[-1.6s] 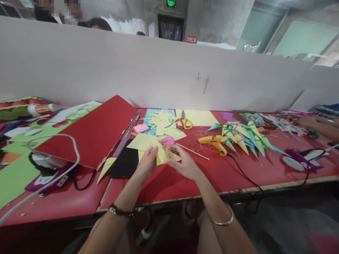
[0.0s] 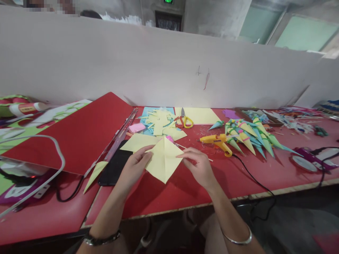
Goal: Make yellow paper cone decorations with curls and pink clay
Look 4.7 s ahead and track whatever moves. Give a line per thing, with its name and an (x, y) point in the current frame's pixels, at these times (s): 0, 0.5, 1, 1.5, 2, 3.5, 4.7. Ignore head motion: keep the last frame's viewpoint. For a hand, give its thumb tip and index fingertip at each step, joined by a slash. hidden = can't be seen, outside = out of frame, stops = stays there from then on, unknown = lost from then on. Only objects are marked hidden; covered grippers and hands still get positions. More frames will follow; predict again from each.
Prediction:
folded yellow paper triangle: (164, 159) (168, 151) (164, 150) (168, 150) (168, 149) (171, 155) (166, 158)
left hand: (155, 152)/(156, 147) (157, 160)/(155, 165) (160, 155)/(159, 155) (167, 156)/(166, 162) (165, 157)/(163, 167) (170, 168)/(169, 163) (169, 160)/(169, 168)
right hand: (182, 159)/(176, 159) (187, 152)/(186, 156) (179, 156)/(181, 162) (170, 158)/(168, 159) (173, 159)/(171, 162) (170, 164)/(168, 161) (176, 157)/(181, 154)

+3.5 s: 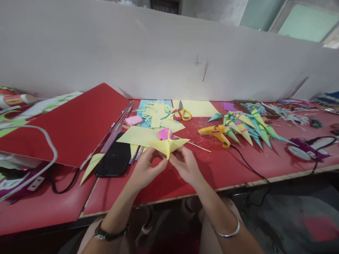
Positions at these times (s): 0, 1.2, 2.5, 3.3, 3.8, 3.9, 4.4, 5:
folded yellow paper triangle: (168, 146) (162, 149) (170, 152) (171, 153) (166, 164) (166, 164) (166, 166) (170, 150)
left hand: (167, 159)/(166, 154) (165, 151)/(166, 158) (167, 155)/(160, 169) (166, 156)/(158, 171) (165, 154)/(156, 165) (163, 153)/(155, 165) (160, 151)/(160, 158) (161, 149)/(166, 155)
right hand: (167, 155)/(164, 152) (173, 148)/(177, 144) (174, 150)/(175, 157) (173, 152)/(168, 164) (163, 165)/(174, 171) (161, 166)/(174, 171) (162, 166)/(175, 172) (171, 153)/(168, 153)

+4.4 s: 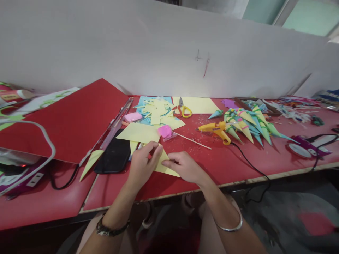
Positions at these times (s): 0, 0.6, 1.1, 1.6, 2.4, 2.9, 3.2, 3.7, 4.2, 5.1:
folded yellow paper triangle: (166, 162) (170, 147) (174, 146) (172, 142) (175, 149) (172, 150) (171, 150) (172, 145) (172, 143) (168, 146)
left hand: (160, 147)/(160, 155) (160, 145)/(166, 151) (165, 149)/(166, 140) (163, 149)/(165, 147) (169, 152)/(169, 150) (167, 150)/(164, 160) (165, 149)/(164, 160) (169, 153)/(171, 167) (172, 153)/(171, 165) (166, 150)/(159, 163)
right hand: (162, 163)/(175, 168) (171, 150)/(168, 150) (173, 147)/(168, 150) (175, 150)/(169, 147) (173, 148)/(173, 141) (178, 147)/(169, 145) (176, 154)/(165, 153) (173, 149)/(175, 150) (172, 148)/(175, 138) (166, 156)/(165, 158)

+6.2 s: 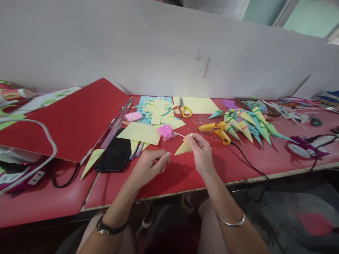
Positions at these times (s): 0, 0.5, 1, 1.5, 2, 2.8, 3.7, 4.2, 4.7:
folded yellow paper triangle: (183, 147) (166, 147) (169, 143) (172, 142) (167, 144) (169, 143) (149, 140) stops
yellow paper sheet: (140, 133) (140, 133) (140, 133) (140, 133) (146, 131) (177, 129) (175, 154) (171, 164) (166, 167)
left hand: (170, 155)/(167, 168) (169, 152)/(162, 165) (168, 151)/(164, 164) (159, 150)/(160, 150) (150, 142)/(154, 133) (171, 158)/(177, 155) (168, 167)/(167, 147) (167, 177)/(167, 151) (164, 167)/(165, 151)
right hand: (187, 138)/(184, 142) (170, 151)/(169, 152) (176, 144)/(178, 153) (179, 142)/(180, 151) (179, 148)/(178, 138) (194, 139)/(190, 148) (190, 165)/(179, 157) (187, 164)/(185, 167) (172, 159)/(175, 162)

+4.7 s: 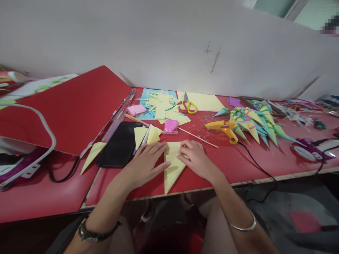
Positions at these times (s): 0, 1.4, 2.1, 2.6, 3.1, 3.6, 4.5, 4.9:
yellow paper sheet: (173, 164) (173, 163) (172, 161) (174, 160) (174, 160) (177, 158) (178, 155) (177, 176)
left hand: (170, 164)/(170, 148) (172, 184)/(175, 162) (170, 189)/(177, 168) (167, 190)/(176, 167) (167, 190)/(174, 164) (166, 190)/(175, 165) (172, 164)/(176, 159) (166, 161)/(171, 158)
right hand: (178, 155)/(180, 159) (176, 154)/(177, 154) (177, 153)/(178, 154) (176, 169)/(176, 148) (176, 177)/(177, 146) (198, 149)/(198, 134) (186, 156)/(188, 164) (194, 163)/(186, 152)

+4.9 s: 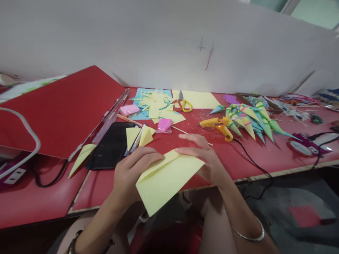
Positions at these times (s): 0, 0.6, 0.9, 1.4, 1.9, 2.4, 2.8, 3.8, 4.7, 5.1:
yellow paper sheet: (167, 178) (168, 173) (171, 164) (169, 160) (170, 166) (169, 160) (171, 157) (166, 162) (168, 161) (169, 160)
left hand: (155, 162)/(162, 159) (153, 178)/(167, 171) (157, 181)/(165, 178) (163, 173)/(159, 178) (158, 178)/(159, 181) (159, 171)/(151, 177) (154, 175)/(171, 166) (132, 183)/(156, 181) (133, 183)/(152, 183) (133, 182)/(152, 184)
right hand: (185, 163)/(177, 152) (183, 177)/(170, 173) (181, 177)/(169, 174) (174, 168)/(172, 171) (178, 172)/(175, 174) (172, 166)/(178, 166) (173, 164)/(177, 164) (175, 163)/(167, 151) (176, 167)/(179, 149) (189, 157)/(183, 147)

